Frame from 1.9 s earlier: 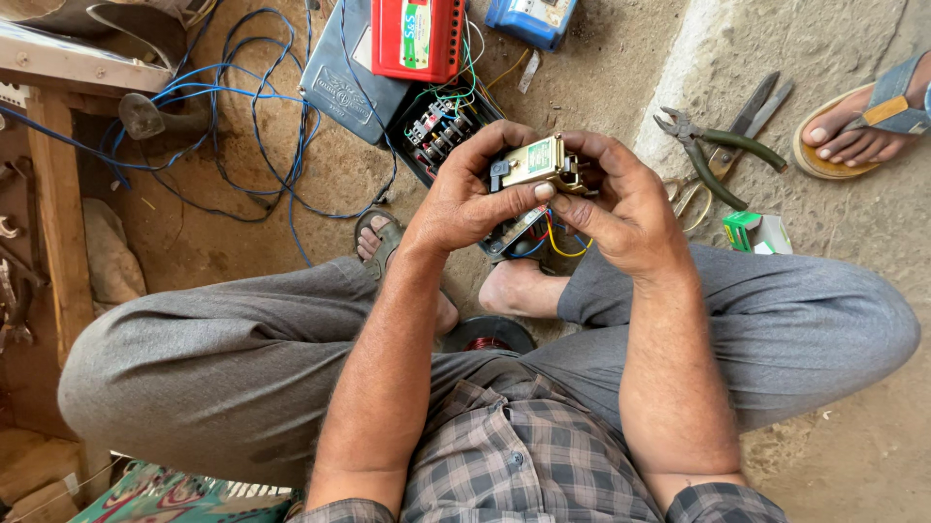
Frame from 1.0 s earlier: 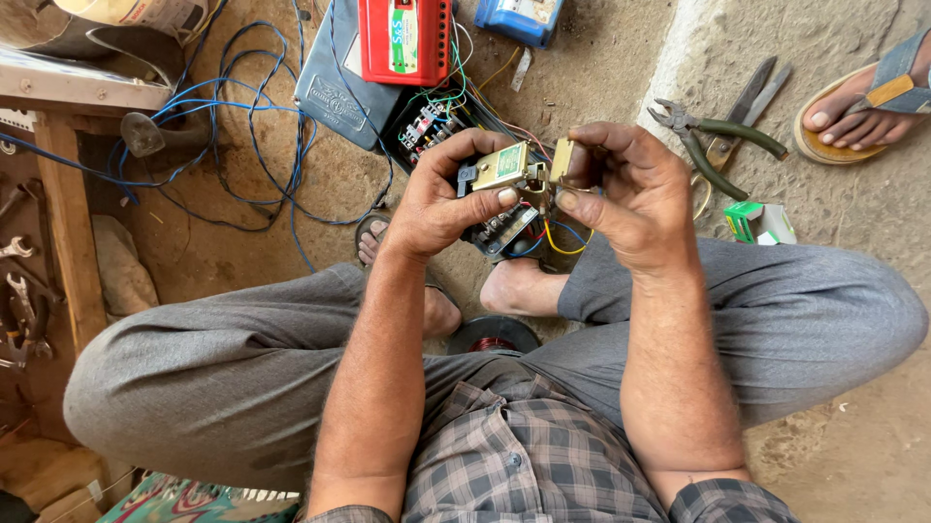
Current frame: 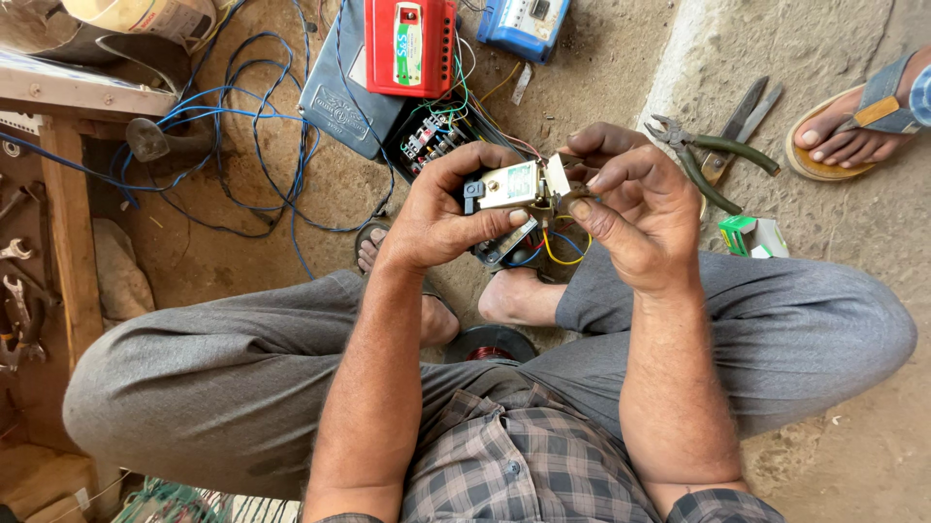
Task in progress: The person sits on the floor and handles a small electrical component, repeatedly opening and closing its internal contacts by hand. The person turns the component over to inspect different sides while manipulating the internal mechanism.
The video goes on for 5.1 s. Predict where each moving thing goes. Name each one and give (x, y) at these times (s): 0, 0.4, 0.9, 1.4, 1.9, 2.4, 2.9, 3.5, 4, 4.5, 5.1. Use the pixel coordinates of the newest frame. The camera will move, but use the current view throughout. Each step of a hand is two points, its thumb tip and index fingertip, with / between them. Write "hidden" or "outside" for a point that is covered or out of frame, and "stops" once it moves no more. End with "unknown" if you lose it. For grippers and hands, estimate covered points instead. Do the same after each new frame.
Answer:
brass and black contactor mechanism: (515, 185) (512, 186) (515, 188) (515, 188) (513, 181) (517, 174) (525, 171) (523, 189) (534, 228) (473, 263) (439, 220)
left hand: (522, 222)/(520, 171) (521, 225)/(521, 171) (527, 229)/(521, 168) (533, 229)/(525, 165) (523, 216)/(524, 163) (514, 203)/(517, 139) (518, 186)/(524, 134) (539, 206)/(545, 160) (538, 273)/(541, 131) (493, 266)/(498, 245) (416, 185)/(429, 173)
right hand: (576, 209)/(597, 189) (569, 213)/(581, 191) (561, 219)/(574, 197) (554, 218)/(569, 201) (566, 213)/(570, 189) (568, 209)/(570, 151) (559, 221)/(561, 146) (550, 215)/(549, 157) (553, 242)/(555, 189) (498, 284)/(467, 233) (565, 115)/(565, 91)

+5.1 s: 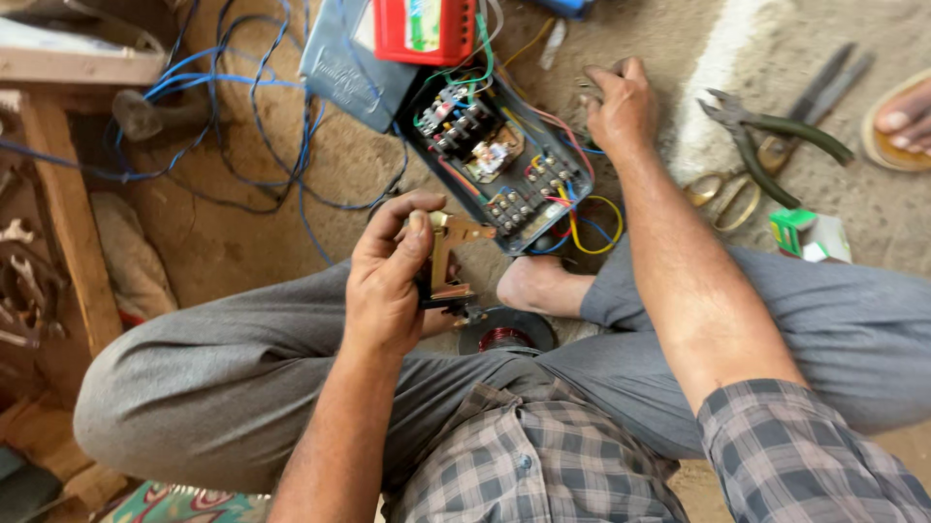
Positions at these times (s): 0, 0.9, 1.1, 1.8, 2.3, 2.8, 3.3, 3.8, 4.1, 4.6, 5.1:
brass and black contactor mechanism: (445, 261) (457, 281) (452, 294) (443, 319) (441, 320) (437, 323) (427, 314) (434, 302) (431, 308) (431, 298) (431, 307)
small metal clip: (589, 94) (553, 155) (517, 240) (461, 298) (450, 302) (442, 304) hidden hidden hidden hidden hidden
left hand: (419, 225)/(434, 205) (428, 237)/(453, 224) (422, 250)/(445, 235) (417, 273)/(445, 256) (434, 276)/(456, 257) (431, 278)/(449, 259) (456, 300)/(444, 260) (448, 290)/(438, 254) (451, 297)/(437, 260) (444, 292)/(431, 254) (453, 298)/(437, 263)
right hand: (585, 100)/(586, 72) (578, 146)/(579, 118) (526, 251)/(531, 211) (470, 310)/(466, 284) (468, 299)/(453, 290) (468, 303)/(429, 277) (462, 314)/(461, 258) (488, 300)/(486, 286) (475, 296)/(477, 288) (487, 281)/(492, 276) (474, 291)/(479, 287)

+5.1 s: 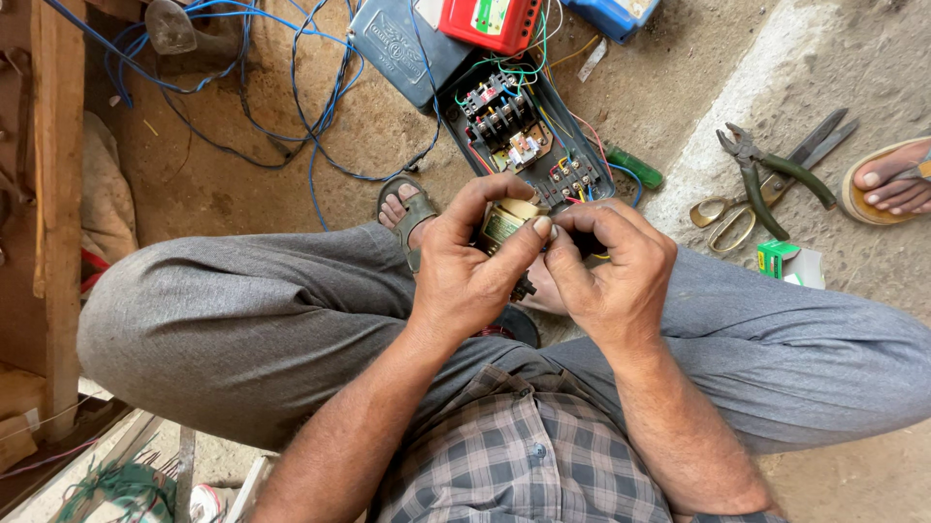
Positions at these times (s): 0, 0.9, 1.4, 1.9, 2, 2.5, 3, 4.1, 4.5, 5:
brass and black contactor mechanism: (512, 235) (513, 235) (527, 247) (525, 255) (526, 257) (569, 261) (572, 262) (509, 257) (486, 252) (445, 257)
left hand: (541, 226)/(528, 193) (532, 228)/(523, 193) (549, 248)/(545, 212) (522, 230)/(532, 203) (524, 228)/(537, 199) (550, 309)/(576, 188) (556, 302)/(581, 195) (482, 275)/(483, 233) (483, 272)/(484, 232) (467, 285)/(458, 266)
right hand: (559, 225)/(563, 222) (562, 230)/(565, 221) (592, 214)/(611, 203) (588, 244)/(574, 220) (583, 256)/(572, 216) (589, 304)/(587, 197) (595, 306)/(593, 215) (531, 309)/(547, 246) (507, 314)/(513, 254) (477, 308)/(462, 237)

